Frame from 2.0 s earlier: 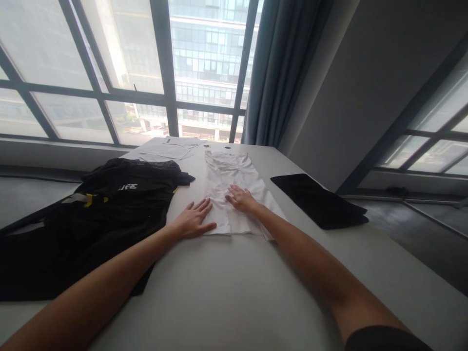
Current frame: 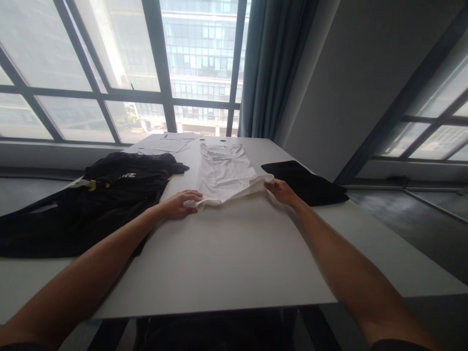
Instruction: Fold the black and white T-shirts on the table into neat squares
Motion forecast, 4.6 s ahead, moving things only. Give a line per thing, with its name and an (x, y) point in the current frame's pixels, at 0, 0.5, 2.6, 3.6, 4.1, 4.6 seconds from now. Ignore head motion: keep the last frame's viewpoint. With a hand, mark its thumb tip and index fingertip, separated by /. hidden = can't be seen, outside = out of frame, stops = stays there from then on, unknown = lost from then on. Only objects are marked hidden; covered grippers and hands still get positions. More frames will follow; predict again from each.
left hand: (199, 210)/(201, 204) (196, 192)/(191, 199) (198, 180)/(198, 175) (217, 194)/(215, 185) (199, 186)/(193, 179) (195, 197)/(191, 190)
right hand: (264, 183)/(261, 186) (269, 184)/(266, 189) (254, 180)/(252, 173) (228, 188)/(231, 181) (247, 185)/(250, 181) (259, 196)/(261, 188)

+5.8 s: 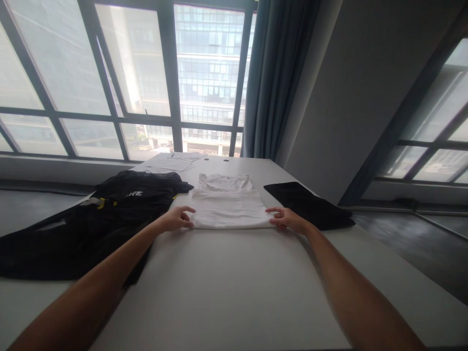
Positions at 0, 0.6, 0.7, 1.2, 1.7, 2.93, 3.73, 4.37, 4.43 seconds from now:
left hand: (196, 226)/(196, 214) (196, 224)/(193, 216) (195, 225)/(193, 218) (195, 224)/(190, 220) (195, 226)/(190, 221) (189, 252)/(203, 222) unknown
right hand: (268, 221)/(264, 211) (270, 224)/(264, 214) (271, 225)/(265, 214) (271, 221)/(267, 213) (270, 221)/(267, 213) (271, 208)/(268, 209) (258, 226)/(256, 216) (263, 183)/(262, 184) (261, 181)/(260, 182)

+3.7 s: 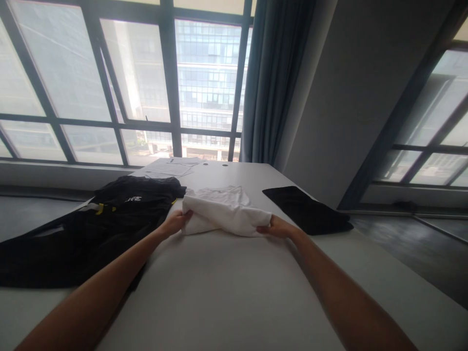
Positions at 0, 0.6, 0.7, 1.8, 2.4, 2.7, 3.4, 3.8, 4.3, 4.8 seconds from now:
right hand: (257, 231)/(255, 221) (261, 188)/(260, 189) (259, 186)/(258, 187) (235, 206)/(244, 201) (244, 213)/(253, 207) (239, 213)/(248, 204) (215, 209)/(221, 202) (243, 204)/(253, 200) (242, 211)/(249, 206) unknown

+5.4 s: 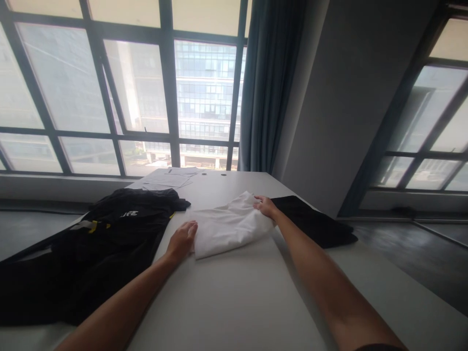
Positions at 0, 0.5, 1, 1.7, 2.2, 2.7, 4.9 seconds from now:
white T-shirt: (229, 227) (294, 205) (293, 215) (262, 192) (294, 177) (309, 215) (313, 215)
left hand: (195, 224)/(199, 224) (200, 231)/(202, 231) (202, 234)/(203, 235) stops
right hand: (253, 205)/(253, 198) (322, 204)/(330, 200) (316, 215)/(321, 213) (268, 176)/(272, 165) (318, 168)/(320, 159) (346, 221)/(349, 212) (279, 194)/(283, 196)

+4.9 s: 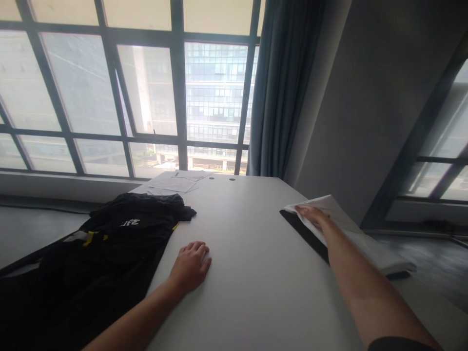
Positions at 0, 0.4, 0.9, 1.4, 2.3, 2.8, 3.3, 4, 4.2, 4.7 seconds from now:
black T-shirt with small white logo: (117, 243) (117, 243) (117, 243) (117, 243) (204, 248) (205, 250) (222, 260) (223, 265) (225, 266) (223, 271)
left hand: (209, 258)/(210, 253) (209, 258)/(210, 253) (209, 258)/(210, 253) (174, 238)/(170, 232) (223, 223)/(223, 220) (208, 249)/(204, 231) (218, 259)/(224, 255) (208, 233)/(204, 224) (197, 233)/(198, 229) (184, 221)/(179, 216)
right hand: (296, 206)/(301, 208) (291, 214)/(300, 209) (276, 221)/(281, 215) (258, 229)/(261, 224) (248, 234)/(246, 218) (235, 233)/(233, 227) (262, 221)/(257, 217) (268, 230)/(265, 222) (274, 234)/(268, 224) (282, 227)/(280, 220)

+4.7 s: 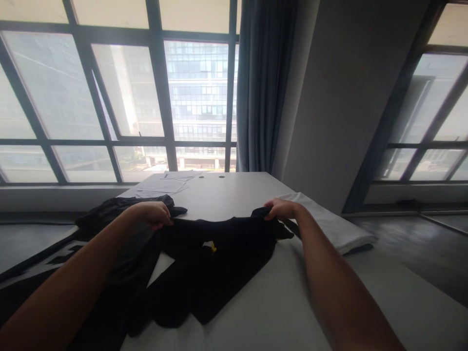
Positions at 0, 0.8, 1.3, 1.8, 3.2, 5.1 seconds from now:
black T-shirt with small white logo: (212, 261) (208, 238) (211, 235) (212, 238) (212, 274) (216, 257)
left hand: (172, 219)/(167, 215) (194, 230)/(190, 219) (180, 233)/(187, 225) (188, 282)/(195, 264) (146, 272)/(158, 271) (171, 207)/(165, 206)
right hand: (265, 216)/(263, 210) (232, 237)/(234, 218) (250, 237)/(237, 228) (251, 251)/(245, 247) (274, 235)/(275, 243) (255, 209)/(256, 208)

